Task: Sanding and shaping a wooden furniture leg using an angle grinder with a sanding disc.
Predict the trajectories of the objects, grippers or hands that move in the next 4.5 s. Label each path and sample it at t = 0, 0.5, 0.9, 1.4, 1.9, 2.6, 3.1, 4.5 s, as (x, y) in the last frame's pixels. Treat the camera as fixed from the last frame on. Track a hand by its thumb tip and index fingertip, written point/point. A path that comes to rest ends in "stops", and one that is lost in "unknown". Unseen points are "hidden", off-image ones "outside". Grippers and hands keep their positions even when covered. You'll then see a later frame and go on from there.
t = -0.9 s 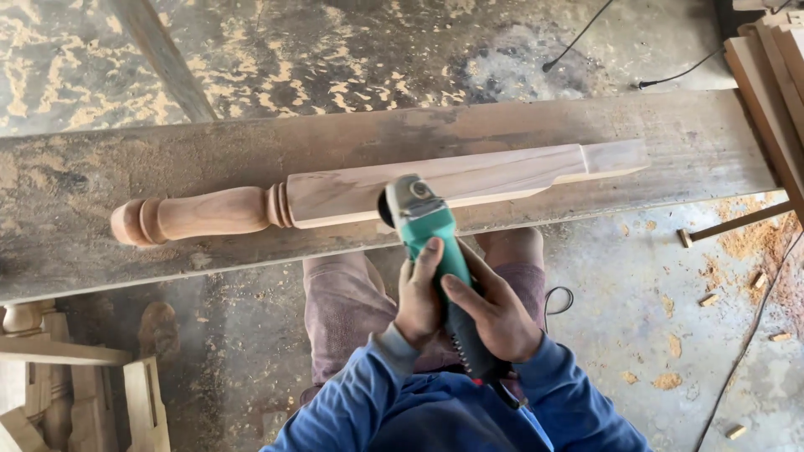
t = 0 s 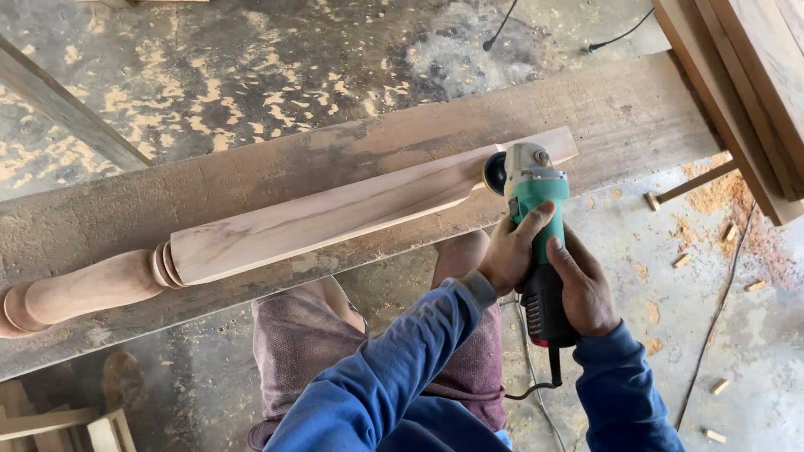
teal and black angle grinder: (541, 236) (458, 265) (315, 299) (292, 311) (495, 247) (357, 272) (269, 280) (306, 262)
left hand: (542, 205)/(553, 216) (451, 239)/(470, 238) (297, 275)/(327, 262) (272, 289)/(308, 269) (491, 217)/(507, 221) (339, 246)/(366, 237) (235, 259)/(277, 242) (284, 237)/(314, 226)
right hand: (557, 242)/(544, 216) (466, 276)/(462, 243) (318, 313)/(319, 267) (289, 330)/(291, 272) (507, 252)/(500, 224) (361, 283)/(366, 242) (262, 297)/(268, 247) (303, 275)/(304, 238)

